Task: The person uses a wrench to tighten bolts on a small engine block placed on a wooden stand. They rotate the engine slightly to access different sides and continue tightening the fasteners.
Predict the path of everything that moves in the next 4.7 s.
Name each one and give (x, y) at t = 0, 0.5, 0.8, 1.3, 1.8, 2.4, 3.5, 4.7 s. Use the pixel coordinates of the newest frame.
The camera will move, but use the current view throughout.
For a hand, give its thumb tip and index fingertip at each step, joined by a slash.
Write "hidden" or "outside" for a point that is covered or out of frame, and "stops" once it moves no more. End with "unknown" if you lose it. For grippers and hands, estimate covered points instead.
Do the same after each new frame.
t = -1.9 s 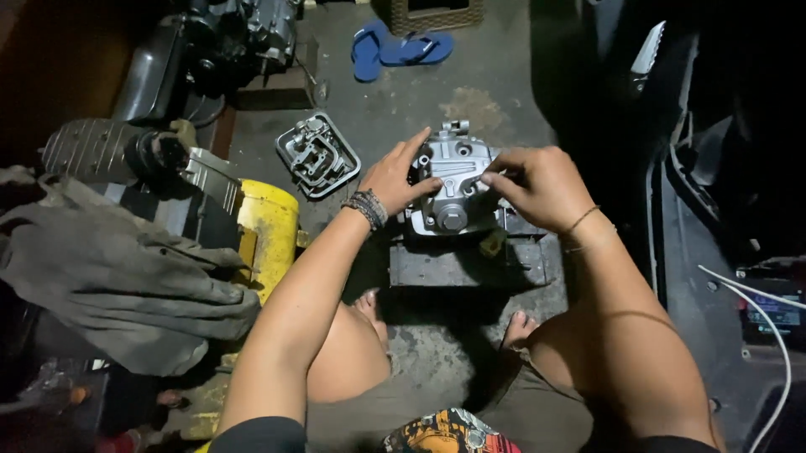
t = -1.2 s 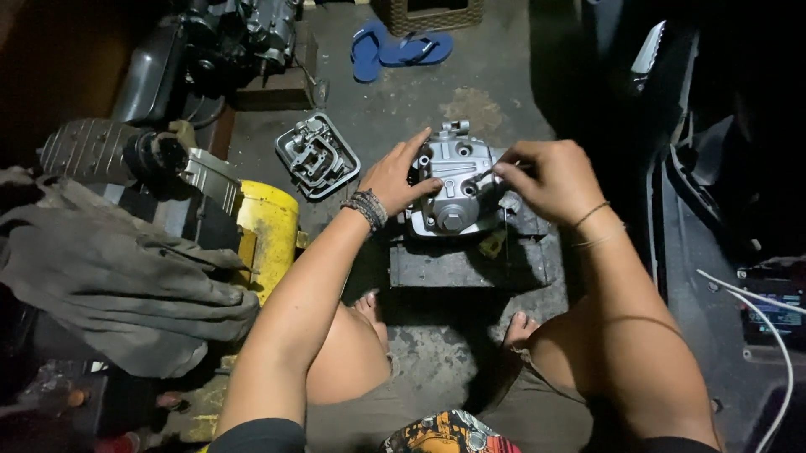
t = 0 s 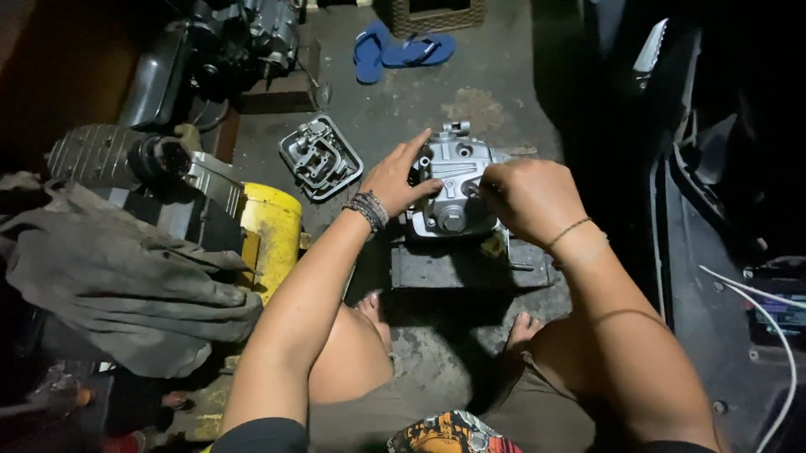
small steel wrench: (484, 187) (482, 192) (478, 192) (481, 201) (492, 178) (487, 172) (462, 189) (469, 167)
left hand: (443, 183)/(429, 129) (441, 183)/(427, 130) (442, 183)/(428, 130) (445, 181)/(430, 128) (446, 181)/(430, 128) (445, 183)/(430, 128) (430, 138)/(427, 134) (397, 128)/(389, 138)
right hand: (490, 195)/(488, 186) (494, 195)/(490, 186) (485, 194)/(485, 187) (485, 206)/(487, 200) (501, 184)/(509, 181) (502, 168)/(505, 166) (470, 189)/(478, 186) (480, 170)/(484, 165)

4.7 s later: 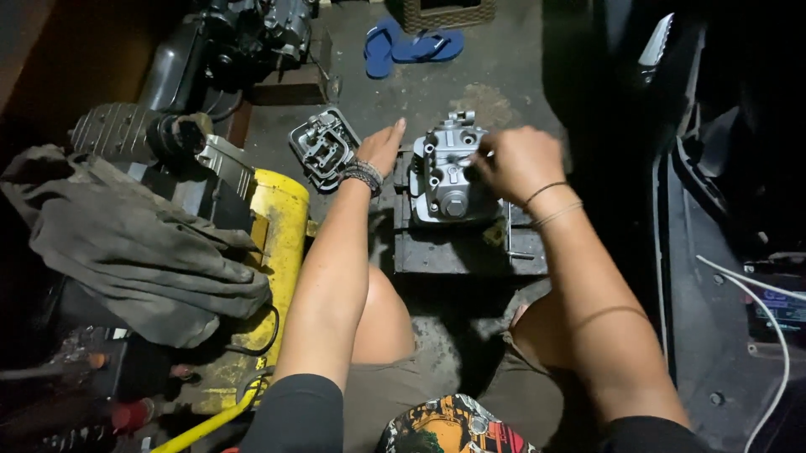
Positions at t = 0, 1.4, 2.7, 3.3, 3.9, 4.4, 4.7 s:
small steel wrench: (471, 159) (469, 157) (505, 153) (486, 152) (480, 139) (470, 133) (466, 133)
left hand: (402, 120)/(394, 131) (403, 127)/(393, 140) (397, 124)/(383, 138) (403, 135)/(391, 148) (371, 131)/(365, 138) (382, 124)/(378, 134) (390, 124)/(383, 135)
right hand: (481, 161)/(485, 157) (480, 158)/(479, 153) (524, 147)/(523, 143) (494, 150)/(494, 153) (487, 137)/(486, 128) (482, 135)/(484, 133) (477, 134)/(476, 132)

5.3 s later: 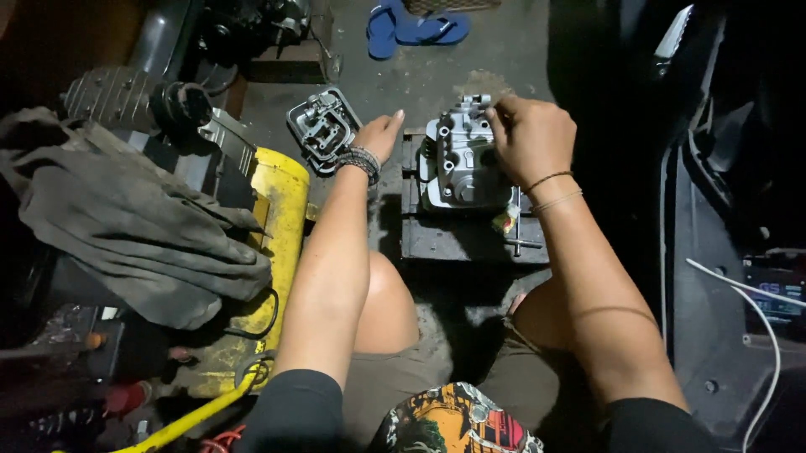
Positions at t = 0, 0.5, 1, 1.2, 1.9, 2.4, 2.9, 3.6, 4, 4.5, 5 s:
small steel wrench: (486, 113) (486, 118) (483, 123) (491, 132) (499, 128) (495, 86) (467, 92) (423, 131) (429, 124) (438, 141) (430, 140)
left hand: (403, 110)/(391, 123) (411, 120)/(397, 132) (424, 119)/(406, 129) (429, 118)/(407, 126) (453, 103)/(445, 94) (479, 118)/(485, 111) (469, 106)/(477, 108) (421, 128)/(417, 130) (422, 124)/(417, 123) (428, 147)/(430, 134) (418, 152)/(422, 135)
right hand: (495, 114)/(497, 116) (496, 118)/(498, 124) (498, 129)/(495, 131) (506, 136)/(505, 136) (507, 133)/(512, 130) (505, 115)/(530, 57) (489, 123)/(526, 56) (509, 142)/(523, 113) (511, 141)/(521, 114) (504, 135)/(506, 103) (486, 144)/(484, 109)

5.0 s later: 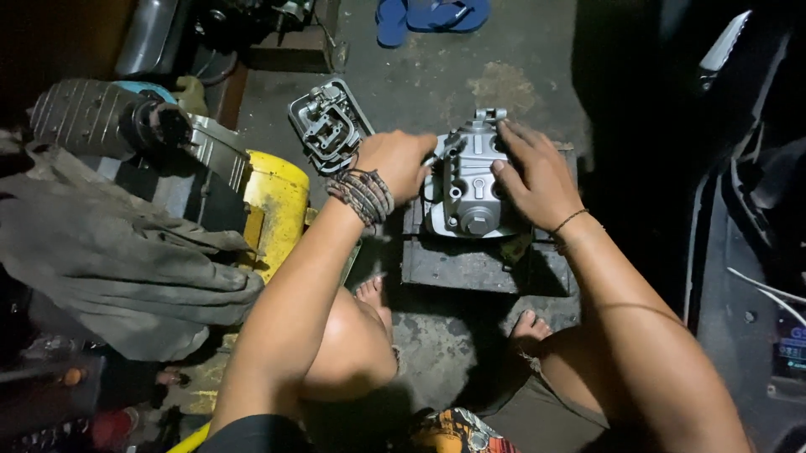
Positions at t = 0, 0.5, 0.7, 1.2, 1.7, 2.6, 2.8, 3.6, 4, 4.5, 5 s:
small steel wrench: (437, 156) (442, 159) (442, 166) (445, 183) (433, 166) (429, 163) (430, 160) (425, 165) (429, 161) stops
left hand: (423, 170)/(428, 149) (430, 171)/(434, 149) (426, 178)/(430, 158) (437, 193)/(442, 173) (422, 177)/(420, 161) (423, 167)/(427, 151) (422, 163)/(419, 156) (417, 168)/(415, 158) (420, 168)/(421, 154) (422, 167)/(429, 143) (417, 162)/(421, 142)

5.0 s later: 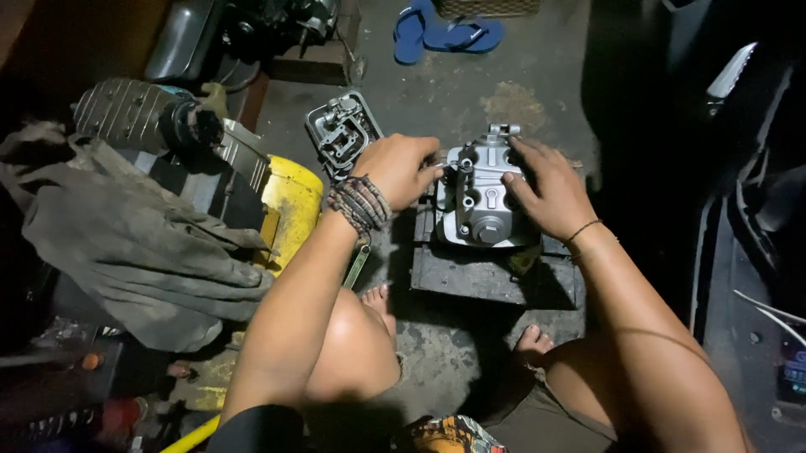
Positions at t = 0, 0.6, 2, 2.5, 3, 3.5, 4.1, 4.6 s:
left hand: (433, 170)/(437, 151) (434, 173)/(434, 163) (445, 185)/(436, 180) (440, 180)/(441, 167) (441, 176)/(442, 160) (439, 179)/(440, 164) (433, 174)/(432, 164) (441, 179)/(437, 166)

